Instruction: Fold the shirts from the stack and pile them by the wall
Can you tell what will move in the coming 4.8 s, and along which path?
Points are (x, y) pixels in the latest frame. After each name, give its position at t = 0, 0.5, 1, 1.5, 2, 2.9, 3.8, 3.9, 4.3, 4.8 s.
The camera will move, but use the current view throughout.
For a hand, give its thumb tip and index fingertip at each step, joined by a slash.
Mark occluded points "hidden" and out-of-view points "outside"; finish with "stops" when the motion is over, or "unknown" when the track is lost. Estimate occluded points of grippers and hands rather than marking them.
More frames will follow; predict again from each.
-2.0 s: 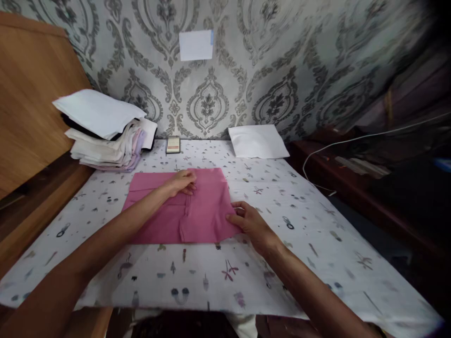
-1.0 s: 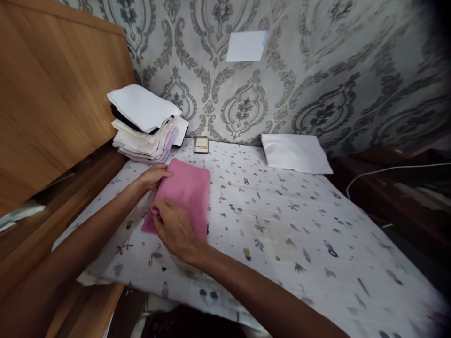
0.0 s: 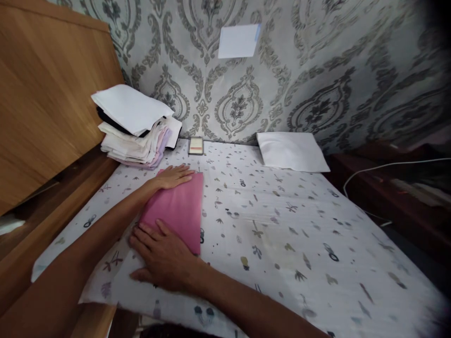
dark pink shirt: (176, 208) (171, 212) (175, 218) (247, 240) (238, 229) (256, 235) (346, 134) (336, 128) (322, 134) (307, 136)
left hand: (192, 178)/(195, 172) (176, 176)/(173, 172) (174, 177)/(167, 173) (193, 222)/(185, 208) (223, 211)/(218, 192) (206, 193)/(198, 190) (291, 133)/(283, 129) (290, 128)/(282, 123) (288, 153)/(282, 142) (256, 171)/(254, 161)
right hand: (126, 279)/(128, 239) (195, 226)/(201, 221) (199, 233)/(208, 238) (274, 204)/(271, 199) (228, 209)/(231, 195) (265, 224)/(264, 215) (349, 142)/(342, 139) (347, 134)/(345, 130) (288, 147)/(291, 141) (288, 147)/(290, 142)

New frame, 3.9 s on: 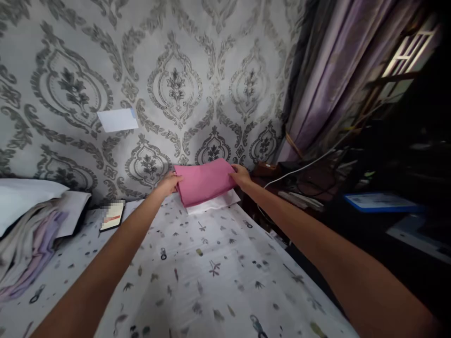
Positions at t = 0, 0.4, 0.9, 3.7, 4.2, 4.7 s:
white collared shirt: (21, 198) (21, 198) (21, 198) (122, 330) (128, 298) (152, 239)
left hand: (187, 179)/(184, 175) (201, 197)/(196, 187) (172, 233)/(173, 218) outside outside unknown
right hand: (229, 174)/(228, 170) (201, 191)/(203, 183) (200, 191)/(203, 185) (156, 305)/(161, 265) (183, 256)/(183, 244) unknown

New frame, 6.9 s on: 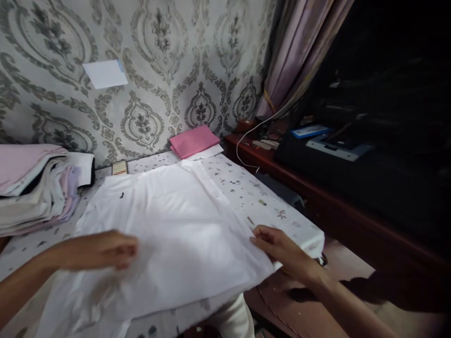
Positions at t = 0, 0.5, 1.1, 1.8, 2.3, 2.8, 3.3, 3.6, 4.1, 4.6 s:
white collared shirt: (163, 239) (180, 218) (197, 212) (191, 221) (183, 229) (190, 223) (191, 213) (186, 212) (181, 218) (180, 222)
left hand: (151, 243)/(142, 251) (200, 163)/(202, 160) (211, 153)/(210, 149) (254, 317)/(261, 277) (148, 306)/(155, 290) (102, 226)/(110, 220) (89, 210)/(91, 209) (109, 217)/(113, 205) (90, 251)/(87, 252) (83, 245)/(86, 240)
right hand: (247, 235)/(258, 242) (258, 252)/(252, 246) (280, 219)/(278, 222) (279, 225)/(278, 219) (234, 234)/(231, 226) (131, 303)/(123, 287) (115, 248)/(108, 238) (103, 259)/(91, 255) (103, 320)/(106, 305) (126, 310)/(112, 309)

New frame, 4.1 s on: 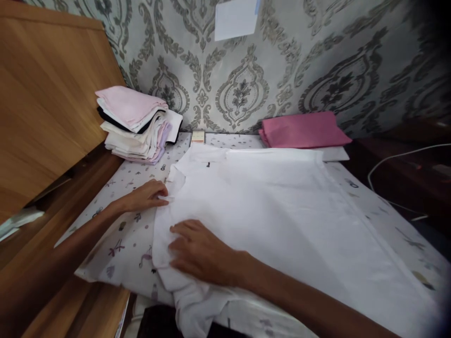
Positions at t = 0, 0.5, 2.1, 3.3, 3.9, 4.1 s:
white collared shirt: (264, 221) (266, 226) (256, 235) (231, 230) (252, 234) (254, 235)
left hand: (168, 199)/(164, 197) (164, 191)/(166, 188) (202, 192)/(201, 196) (192, 173)/(188, 163) (222, 208)/(218, 202) (221, 213)/(221, 207)
right hand: (171, 263)/(173, 251) (198, 279)/(183, 264) (340, 183)/(328, 181) (271, 182)/(267, 175) (344, 187)/(351, 188) (345, 179)/(354, 178)

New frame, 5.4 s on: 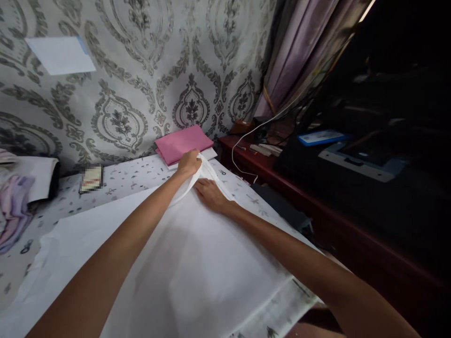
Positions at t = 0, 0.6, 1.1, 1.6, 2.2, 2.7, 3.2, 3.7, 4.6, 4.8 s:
white collared shirt: (166, 253) (177, 258) (179, 257) (173, 261) (160, 281) (149, 284) (157, 274) (150, 280) (167, 266) (149, 281)
left hand: (198, 160)/(202, 157) (181, 179)/(182, 176) (73, 306)/(89, 281) (37, 298)/(56, 292) (47, 281)/(57, 285) (31, 299)/(45, 297) (70, 313)/(86, 291) (47, 319)/(54, 317) (82, 239)/(73, 224) (79, 259)/(90, 237)
right hand: (198, 188)/(193, 189) (218, 177)/(211, 175) (217, 181)/(212, 176) (218, 179)/(213, 180) (123, 264)/(106, 245) (127, 252)/(112, 250) (134, 259)/(120, 255) (132, 261)/(126, 270) (196, 183)/(196, 176) (162, 223)/(156, 214)

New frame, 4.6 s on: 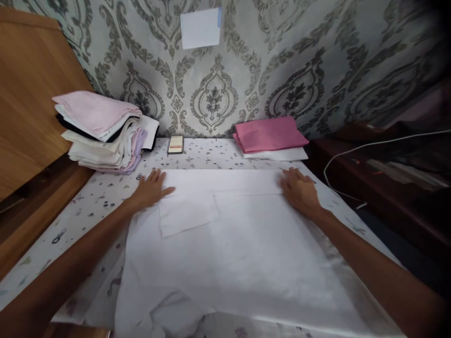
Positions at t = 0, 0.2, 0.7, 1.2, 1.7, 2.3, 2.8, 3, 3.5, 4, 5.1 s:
white collared shirt: (229, 239) (222, 243) (226, 245) (227, 245) (227, 218) (219, 218) (237, 214) (235, 214) (241, 216) (240, 213) (231, 212)
left hand: (173, 187)/(166, 174) (178, 201)/(180, 188) outside (127, 330)/(142, 333) (169, 189)/(163, 187) (162, 190)/(161, 179) (160, 186)/(160, 177) (151, 185)/(149, 179) (148, 225)/(136, 233) (140, 224)/(139, 222) (140, 223)/(143, 214)
right hand: (279, 179)/(277, 173) (243, 203)/(235, 193) (286, 292)/(273, 267) outside/(369, 317) (324, 220)/(327, 219) (347, 233)/(342, 216) (339, 233)/(335, 219) (340, 233)/(337, 223) (188, 193)/(194, 193) (195, 185)/(192, 186) (162, 178)/(165, 180)

